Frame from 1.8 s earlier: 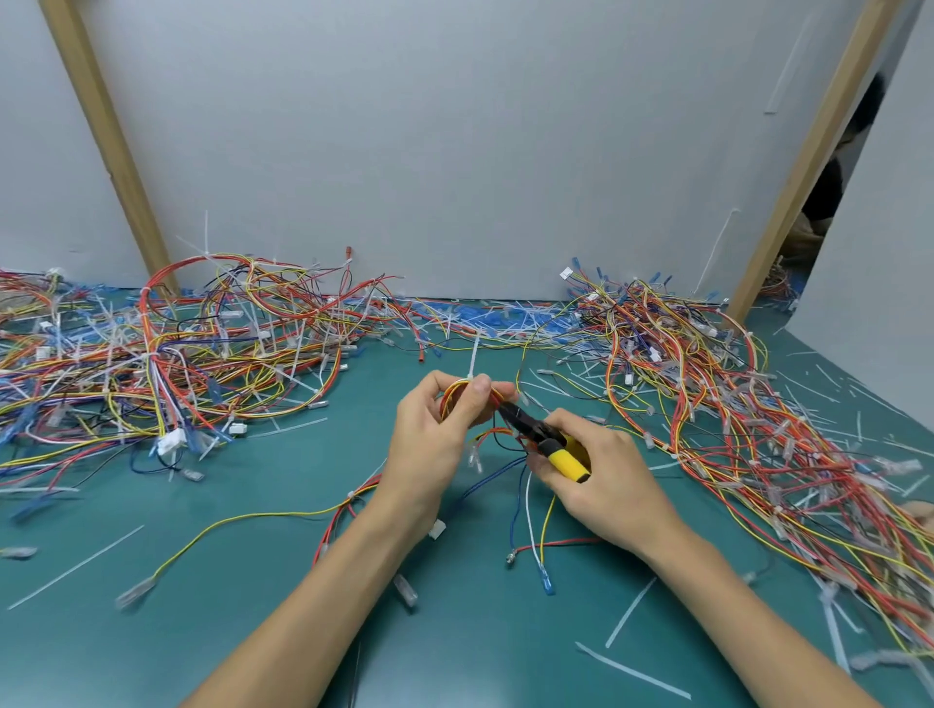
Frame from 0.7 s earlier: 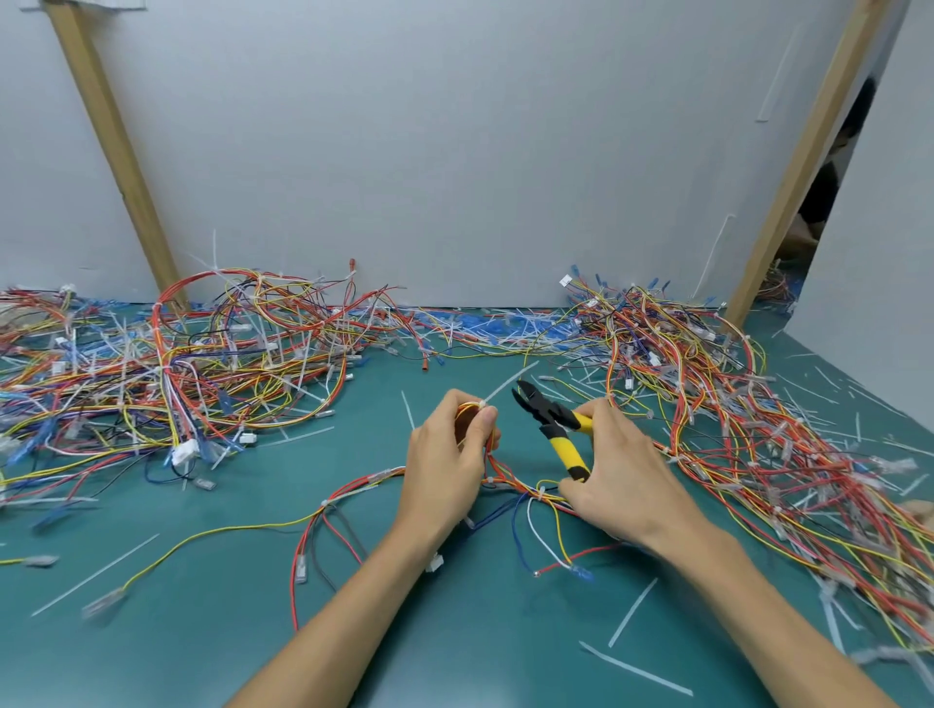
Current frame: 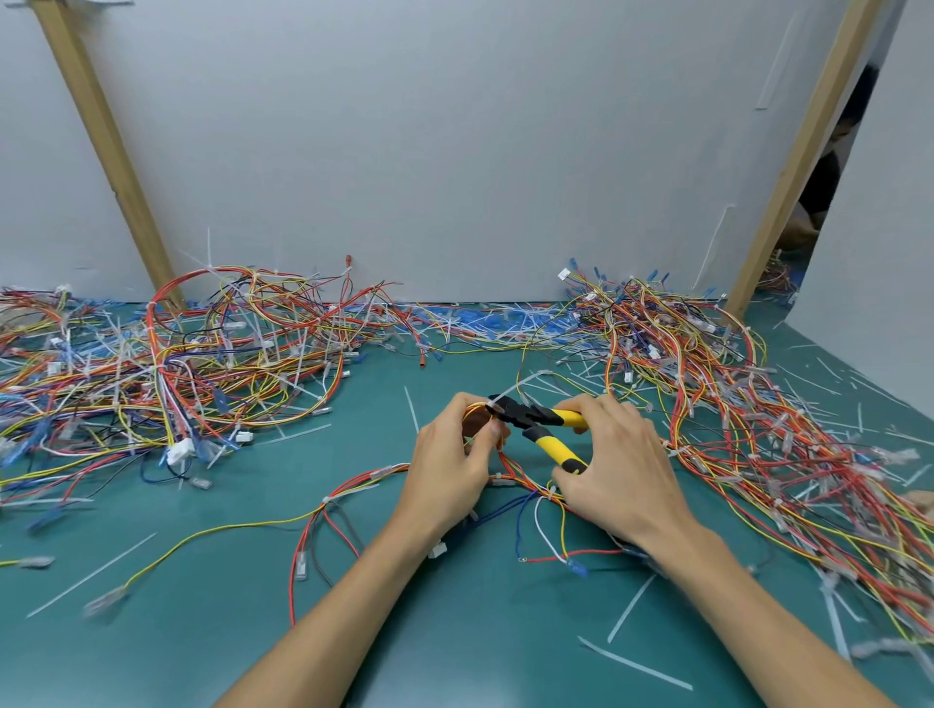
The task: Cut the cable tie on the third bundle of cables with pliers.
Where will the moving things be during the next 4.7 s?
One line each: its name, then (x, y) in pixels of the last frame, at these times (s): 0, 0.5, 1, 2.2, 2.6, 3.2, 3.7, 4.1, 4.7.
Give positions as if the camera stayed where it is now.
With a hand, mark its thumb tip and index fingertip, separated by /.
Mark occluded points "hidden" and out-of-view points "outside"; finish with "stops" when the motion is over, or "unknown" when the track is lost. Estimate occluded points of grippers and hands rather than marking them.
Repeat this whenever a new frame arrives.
yellow and black cutting pliers: (553, 431) (552, 434) (550, 440) (562, 422) (573, 408) (671, 390) (682, 384) (650, 389) (618, 411)
multicolored wire harness bundle: (479, 413) (479, 415) (480, 418) (488, 412) (522, 425) (582, 382) (573, 372) (563, 385) (548, 414)
left hand: (493, 420)/(500, 420) (492, 420)/(497, 427) (496, 422)/(497, 427) (499, 416)/(498, 420) (531, 436)/(533, 404) (459, 459)/(440, 408) (395, 381)/(407, 366) (379, 377)/(404, 371) (482, 414)/(490, 402)
right hand: (557, 468)/(557, 416) (569, 456)/(561, 438) (559, 467)/(585, 469) (558, 449)/(578, 449) (532, 430)/(552, 435) (615, 393)/(638, 398) (627, 389)/(646, 389) (620, 374)/(606, 402) (578, 432)/(572, 425)

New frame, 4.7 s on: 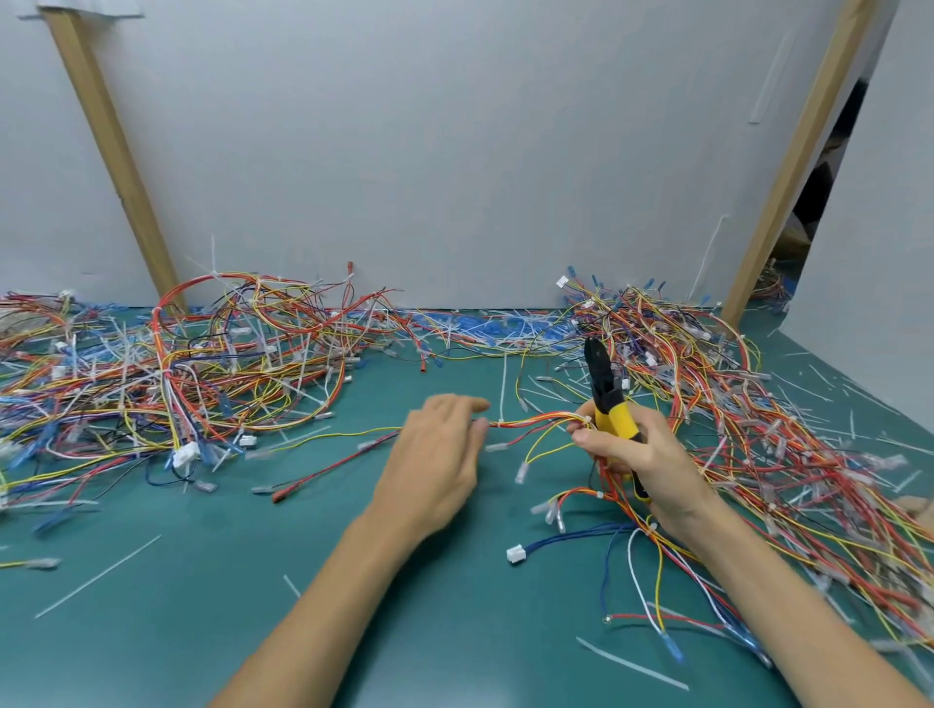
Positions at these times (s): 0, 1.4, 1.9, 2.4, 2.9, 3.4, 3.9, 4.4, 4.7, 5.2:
yellow and black cutting pliers: (616, 416) (564, 442) (556, 450) (550, 461) (545, 465) (545, 463) (562, 435) (629, 406) (637, 403) (629, 407)
multicolored wire harness bundle: (547, 419) (516, 432) (514, 431) (513, 434) (512, 435) (514, 434) (528, 425) (567, 400) (571, 391) (567, 393)
left hand: (483, 419)/(490, 407) (493, 431)/(472, 433) (485, 434)/(470, 436) (492, 435)/(470, 439) (492, 437)/(471, 439) (492, 435)/(469, 439) (496, 440)/(525, 426) (376, 357)/(355, 328) (451, 391)/(473, 410) (431, 369)/(494, 395)
right hand: (577, 437)/(571, 430) (561, 470)/(558, 428) (556, 473)/(559, 454) (558, 494)/(577, 486) (563, 501)/(575, 486) (558, 495)/(576, 483) (529, 440)/(548, 445) (581, 402)/(608, 416) (590, 394)/(611, 412) (581, 401)/(606, 415)

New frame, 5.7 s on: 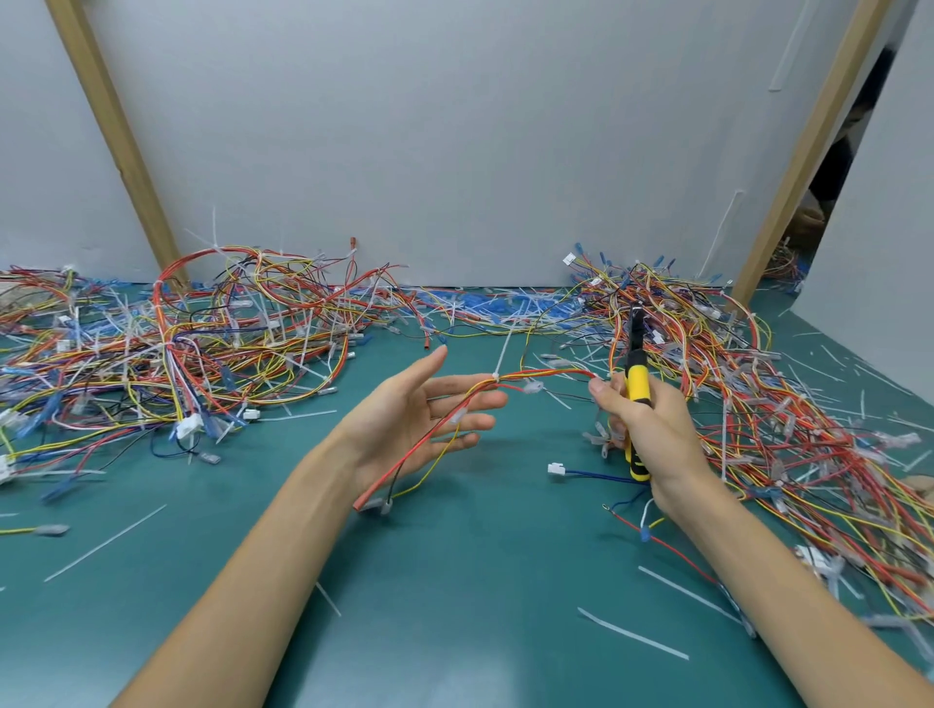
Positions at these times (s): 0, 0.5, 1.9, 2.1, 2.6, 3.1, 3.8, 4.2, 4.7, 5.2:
yellow and black cutting pliers: (636, 384) (623, 392) (584, 412) (582, 418) (594, 398) (572, 412) (566, 424) (552, 425) stops
multicolored wire harness bundle: (572, 372) (568, 379) (535, 399) (524, 397) (551, 400) (554, 401) (551, 414) stops
left hand: (451, 350)/(500, 385) (493, 399)/(490, 413) (436, 365)/(439, 396) (441, 360)/(429, 395) (472, 390)/(467, 398) (483, 389)/(475, 399) (493, 410)/(488, 412) (486, 408)/(481, 419) (490, 416)/(481, 431) (489, 417)/(481, 431)
right hand: (590, 379)/(615, 395) (583, 381)/(609, 397) (547, 407)/(584, 415) (551, 415)/(576, 414) (577, 408)/(607, 408) (568, 443)/(578, 402) (556, 437)/(558, 405) (520, 434)/(567, 435) (520, 426)/(574, 456) (519, 422)/(571, 454)

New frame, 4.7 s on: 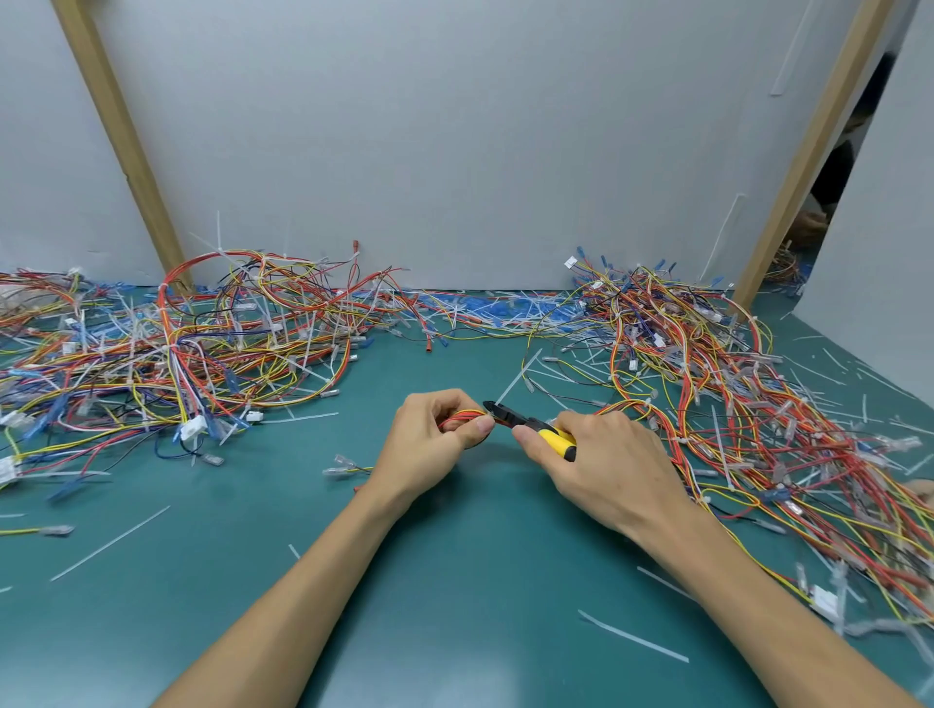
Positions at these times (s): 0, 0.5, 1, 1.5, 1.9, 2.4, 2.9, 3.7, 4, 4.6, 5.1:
yellow and black cutting pliers: (552, 436) (550, 433) (554, 427) (664, 368) (661, 383) (665, 392) (684, 382) (597, 396) (592, 398) (601, 401) (592, 404)
multicolored wire harness bundle: (549, 425) (549, 423) (547, 408) (464, 380) (468, 374) (469, 390) (445, 384) (486, 404) (483, 405) (478, 415) (485, 433)
left hand: (491, 418)/(482, 434) (490, 419)/(482, 434) (479, 402)/(468, 420) (315, 336)/(313, 350) (359, 343)/(335, 313) (521, 454)/(552, 424) (497, 446)/(500, 430) (484, 409)/(489, 408) (486, 420)/(498, 425) (476, 394)/(471, 388) (463, 338)/(481, 308)
right hand: (521, 428)/(575, 459) (520, 425)/(572, 457) (528, 421)/(575, 439) (636, 349)/(659, 397) (650, 351)/(624, 393) (660, 358)/(626, 396) (679, 353)/(640, 381) (545, 435)/(575, 417) (537, 410)/(551, 419) (553, 401)/(560, 406) (543, 406)/(548, 412)

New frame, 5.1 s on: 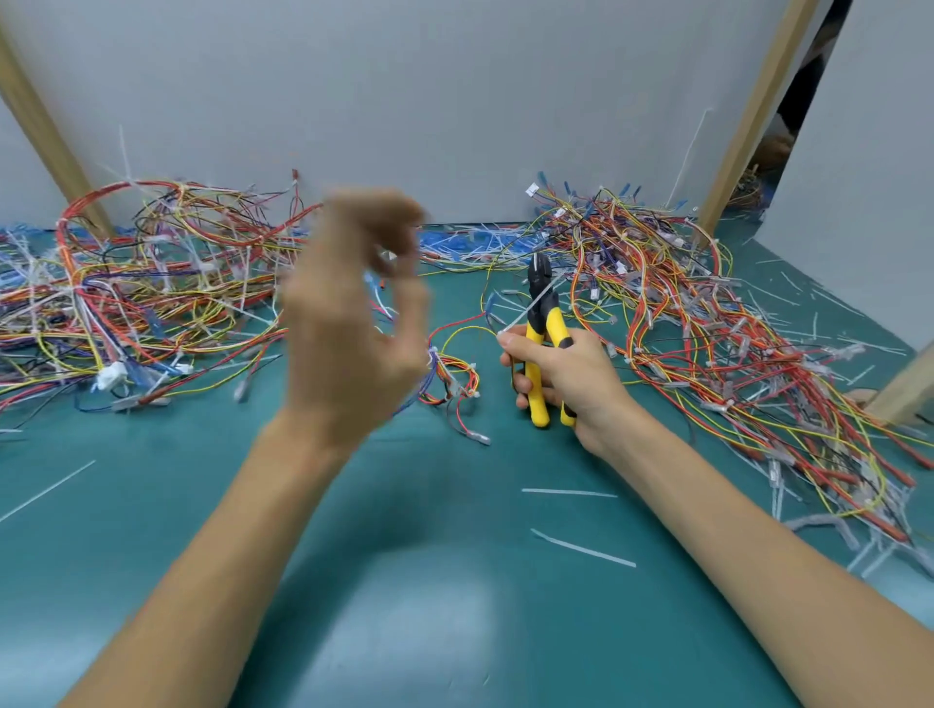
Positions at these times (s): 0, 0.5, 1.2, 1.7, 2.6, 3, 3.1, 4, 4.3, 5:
yellow and black cutting pliers: (547, 330) (547, 331) (557, 324) (553, 351) (531, 368) (529, 365) (529, 366) (541, 352) (556, 361) (540, 414)
multicolored wire harness bundle: (438, 366) (444, 370) (445, 362) (442, 363) (443, 363) (441, 364) (442, 365) (441, 363) (433, 360) (419, 354)
left hand: (394, 253)/(410, 215) (484, 344)/(496, 316) (463, 337)/(465, 345) (455, 334)/(458, 338) (453, 337)/(456, 343) (452, 337)/(455, 345) (452, 338)/(455, 346) (449, 332)/(452, 340) (438, 321)/(439, 315) (383, 275)/(413, 280)
right hand: (498, 335)/(503, 341) (501, 339)/(502, 344) (526, 330)/(516, 331) (558, 365)/(532, 339) (491, 374)/(545, 390) (492, 356)/(548, 391) (492, 357)/(550, 393) (504, 338)/(561, 378) (509, 370)/(523, 361) (476, 354)/(475, 355)

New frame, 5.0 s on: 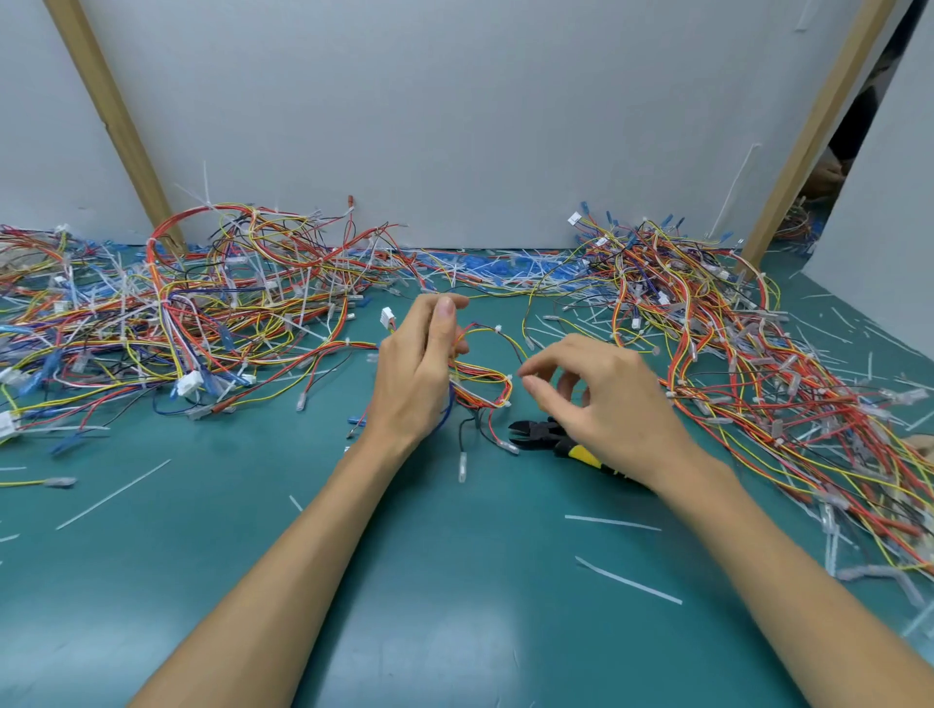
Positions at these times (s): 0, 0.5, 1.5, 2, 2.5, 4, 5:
multicolored wire harness bundle: (470, 377) (475, 349) (498, 326) (502, 345) (505, 347) (523, 305) (560, 300)
left hand: (442, 302)/(467, 307) (362, 280)/(373, 266) (480, 361)/(490, 362) (487, 380)/(489, 399) (489, 394)/(496, 406) (469, 351)/(496, 330) (467, 333)/(499, 313)
right hand: (525, 380)/(524, 380) (482, 349)/(510, 374) (511, 312)/(495, 294) (510, 308)/(495, 308) (506, 308)/(498, 307) (550, 277)/(540, 238) (634, 248)/(636, 218)

